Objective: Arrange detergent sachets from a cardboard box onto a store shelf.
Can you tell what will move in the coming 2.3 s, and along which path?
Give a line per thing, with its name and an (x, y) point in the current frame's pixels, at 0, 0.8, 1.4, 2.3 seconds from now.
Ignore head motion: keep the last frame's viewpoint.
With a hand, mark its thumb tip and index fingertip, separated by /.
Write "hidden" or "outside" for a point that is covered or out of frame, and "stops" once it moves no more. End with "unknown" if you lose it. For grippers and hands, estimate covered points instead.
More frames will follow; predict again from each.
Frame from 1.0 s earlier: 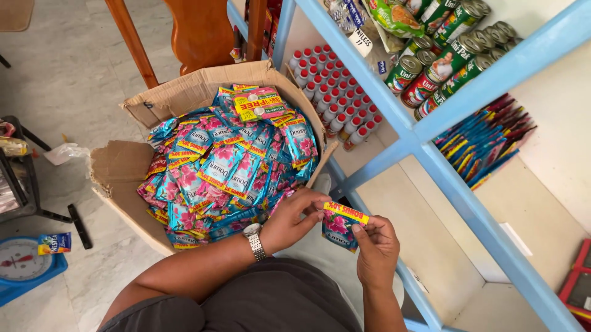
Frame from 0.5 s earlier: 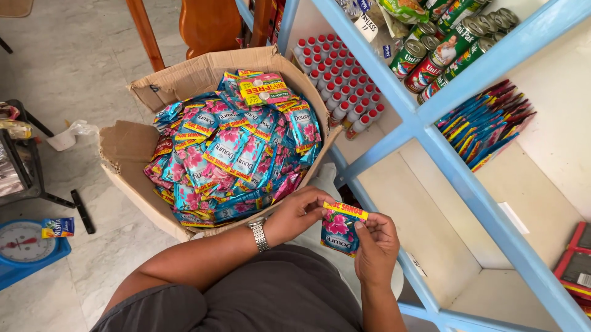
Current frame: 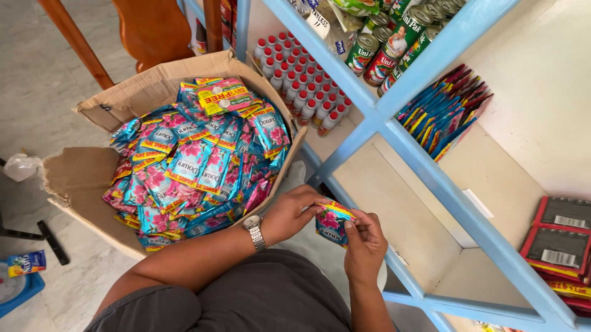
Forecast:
blue and pink Downy sachet: (333, 224) (379, 228) (386, 233) (458, 210)
left hand: (321, 210)/(329, 200) (373, 216)/(381, 211) (386, 223)/(388, 221) (423, 203)/(423, 202)
right hand: (346, 224)/(352, 211) (394, 232)/(393, 227) (395, 233)/(393, 227) (486, 208)/(485, 203)

